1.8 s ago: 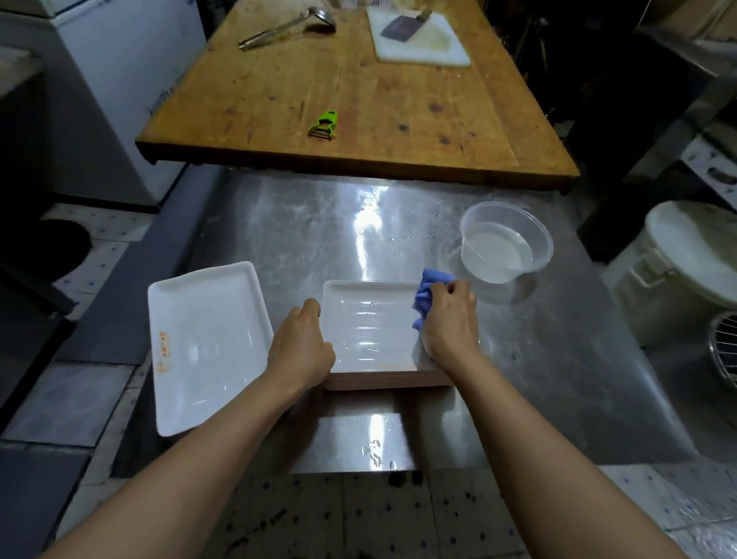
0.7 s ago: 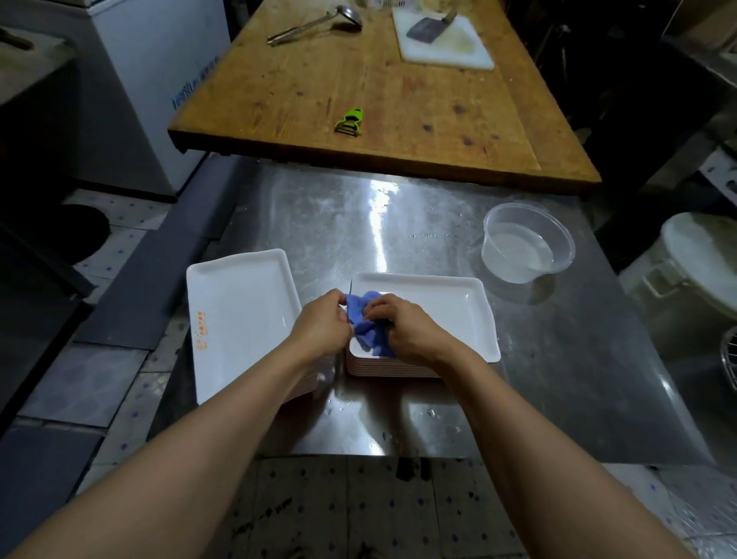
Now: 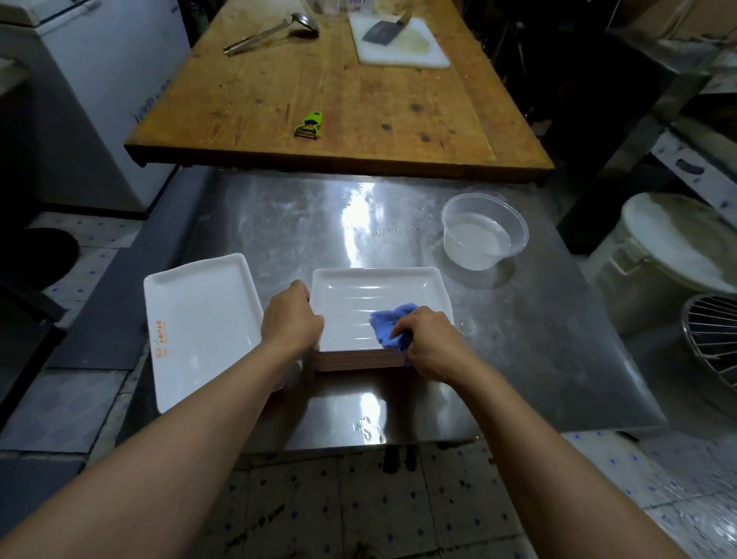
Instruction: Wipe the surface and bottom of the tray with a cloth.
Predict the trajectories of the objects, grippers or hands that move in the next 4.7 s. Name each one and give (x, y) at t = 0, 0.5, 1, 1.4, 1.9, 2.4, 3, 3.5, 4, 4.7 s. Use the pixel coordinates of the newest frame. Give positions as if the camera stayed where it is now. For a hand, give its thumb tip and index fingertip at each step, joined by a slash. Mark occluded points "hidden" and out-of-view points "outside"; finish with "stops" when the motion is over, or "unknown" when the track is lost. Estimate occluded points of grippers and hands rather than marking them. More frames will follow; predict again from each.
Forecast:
blue cloth: (393, 325) (376, 282) (389, 325) (450, 326) (501, 353) (514, 350) (475, 157) (462, 128) (486, 148) (572, 254)
red and white rectangular tray: (381, 309) (381, 307) (379, 308) (379, 308) (382, 309) (398, 303) (407, 289) (384, 266) (395, 186) (439, 182)
left hand: (316, 313)/(308, 302) (315, 309)/(309, 298) (306, 314)/(304, 297) (311, 315)/(302, 296) (382, 335)/(385, 336) (404, 295)/(399, 289) (362, 231)/(374, 243) (310, 203)/(334, 214) (306, 155)/(323, 162) (327, 97)/(330, 127)
right hand: (412, 346)/(390, 330) (388, 304)/(370, 284) (412, 337)/(391, 335) (461, 329)/(457, 322) (515, 353)/(498, 335) (524, 338)/(513, 327) (481, 182)/(475, 105) (463, 132)/(458, 72) (486, 130)/(530, 56) (549, 181)/(544, 174)

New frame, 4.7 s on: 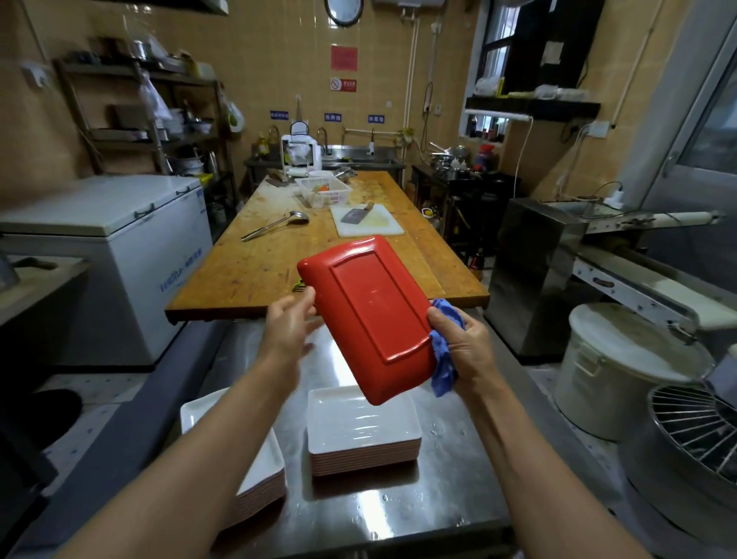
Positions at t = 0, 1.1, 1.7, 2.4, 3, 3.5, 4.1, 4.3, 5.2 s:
blue cloth: (443, 346) (414, 328) (327, 315) (382, 369) (333, 391) (321, 409) (346, 418) (355, 419) (393, 396)
red and white rectangular tray: (371, 317) (360, 324) (353, 343) (303, 355) (213, 375) (223, 446) (230, 442) (228, 437) (225, 440)
left hand: (313, 286)/(315, 295) (307, 299)/(317, 305) (288, 319)/(305, 316) (232, 342)/(249, 335) (213, 376)/(197, 383) (220, 476)/(223, 475) (226, 513)/(231, 495) (254, 495)/(235, 481) (303, 429)/(307, 416)
right hand: (420, 311)/(422, 308) (416, 362)/(407, 319) (328, 334)/(318, 294) (390, 344)/(379, 351) (333, 368)/(340, 363) (321, 388)/(328, 382) (347, 397)/(353, 392) (357, 398)/(364, 393) (403, 397)/(400, 398)

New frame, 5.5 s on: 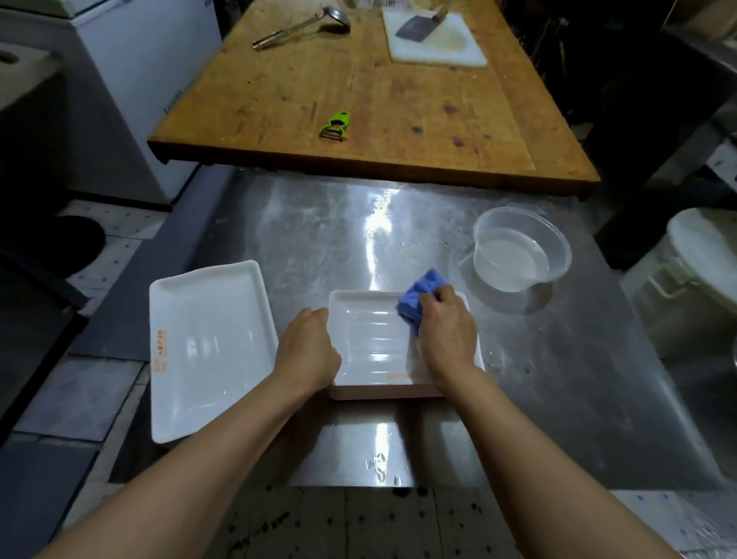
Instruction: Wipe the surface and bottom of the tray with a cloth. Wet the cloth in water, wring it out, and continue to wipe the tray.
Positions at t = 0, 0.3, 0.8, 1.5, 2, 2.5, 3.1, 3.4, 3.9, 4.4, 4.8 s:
blue cloth: (420, 297) (345, 297) (406, 321) (343, 337) (397, 362) (426, 317) (454, 367) (507, 383) (544, 361) (580, 336) (573, 259)
left hand: (322, 345)/(331, 327) (328, 340)/(332, 316) (321, 346)/(328, 325) (321, 341)/(328, 306) (325, 339)/(325, 309) (326, 344)/(334, 323) (323, 349)/(327, 327) (333, 354)/(322, 321) (482, 358)/(467, 351) (582, 272)/(596, 324) (558, 265)/(582, 266)
right hand: (428, 306)/(427, 302) (349, 300)/(350, 316) (411, 332)/(415, 304) (349, 353)/(335, 323) (417, 379)/(397, 357) (426, 331)/(426, 310) (463, 377)/(461, 355) (529, 386)/(520, 380) (566, 363)/(571, 338) (596, 335)/(589, 321) (562, 267)/(575, 227)

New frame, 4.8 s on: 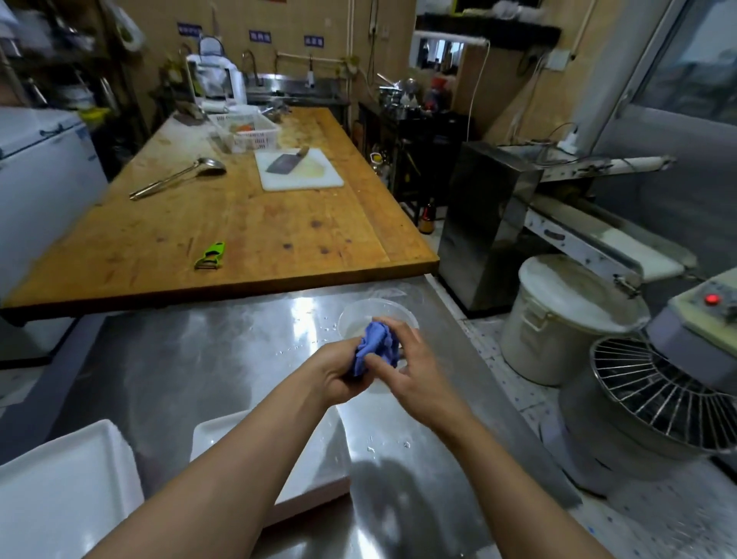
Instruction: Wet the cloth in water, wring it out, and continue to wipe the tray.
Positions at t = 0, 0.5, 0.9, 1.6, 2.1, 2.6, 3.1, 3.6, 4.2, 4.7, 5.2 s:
blue cloth: (377, 346) (391, 310) (392, 299) (385, 310) (384, 313) (386, 296) (384, 309) (386, 319) (379, 295) (384, 304) (390, 318)
left hand: (375, 350)/(387, 349) (375, 292)/(384, 297) (375, 297)/(384, 298) (371, 294)/(372, 301) (375, 291)/(379, 305) (386, 299)/(378, 299) (366, 320)/(374, 316) (381, 291)/(372, 312) (382, 305)/(371, 304) (364, 282)/(367, 301) (379, 294)/(374, 325)
right hand: (363, 356)/(367, 323) (395, 293)/(395, 296) (399, 282)/(392, 287) (383, 302)/(385, 309) (382, 307)/(382, 314) (385, 283)/(377, 289) (382, 313)/(388, 306) (384, 323)/(387, 315) (374, 290)/(369, 287) (375, 304)/(379, 301) (385, 322)/(393, 310)

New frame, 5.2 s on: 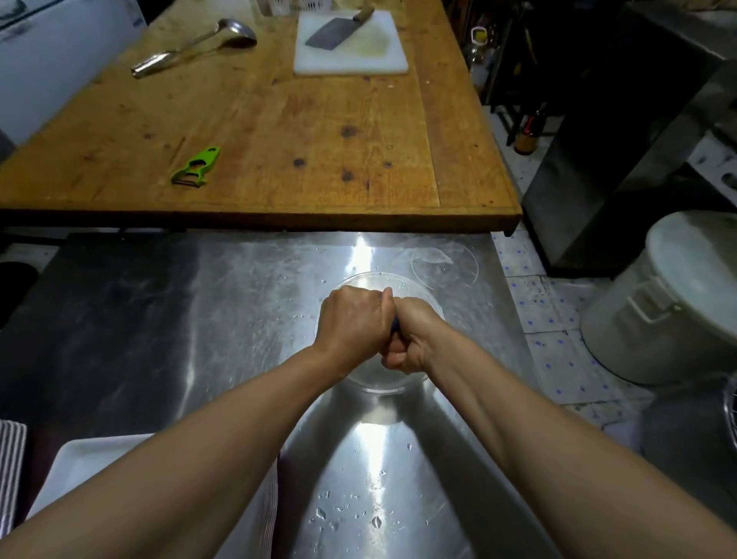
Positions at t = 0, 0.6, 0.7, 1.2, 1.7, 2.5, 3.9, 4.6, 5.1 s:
blue cloth: (395, 325) (397, 311) (390, 303) (367, 311) (386, 305) (302, 370) outside outside outside
left hand: (382, 283)/(371, 326) (384, 277)/(376, 307) (365, 275)/(364, 300) (350, 287)/(346, 316) (367, 331)/(375, 283) (260, 320)/(281, 321) outside outside outside
right hand: (388, 325)/(398, 319) (387, 301)/(389, 307) (390, 289)/(381, 298) (408, 315)/(396, 297) (413, 303)/(399, 276) (359, 333)/(345, 324) outside outside outside

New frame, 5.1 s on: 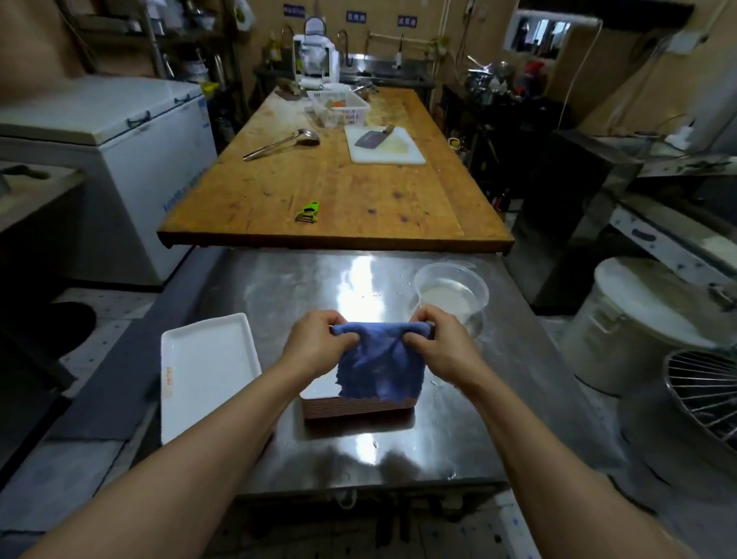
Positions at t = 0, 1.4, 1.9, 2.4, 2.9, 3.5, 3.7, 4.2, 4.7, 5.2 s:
blue cloth: (381, 358) (345, 348) (329, 376) (383, 369) (373, 368) (428, 363) (433, 364) (442, 357) (415, 271) (302, 249)
red and white rectangular tray: (357, 375) (368, 364) (364, 362) (359, 364) (359, 363) (358, 358) (357, 360) (364, 351) (370, 333) (335, 345)
left hand: (350, 336)/(350, 341) (305, 372)/(309, 347) (306, 367)/(311, 347) (299, 371)/(303, 350) (302, 373)/(303, 354) (346, 367)/(341, 350) (360, 386)/(362, 384) (357, 377)/(362, 370) (333, 311)/(340, 317) (283, 308)/(291, 314)
right hand: (406, 334)/(410, 331) (337, 372)/(343, 334) (322, 391)/(320, 389) (393, 373)/(390, 370) (375, 382)/(373, 380) (453, 375)/(437, 356) (459, 377)/(445, 357) (463, 366)/(450, 343) (436, 296)/(425, 261) (296, 250)/(300, 226)

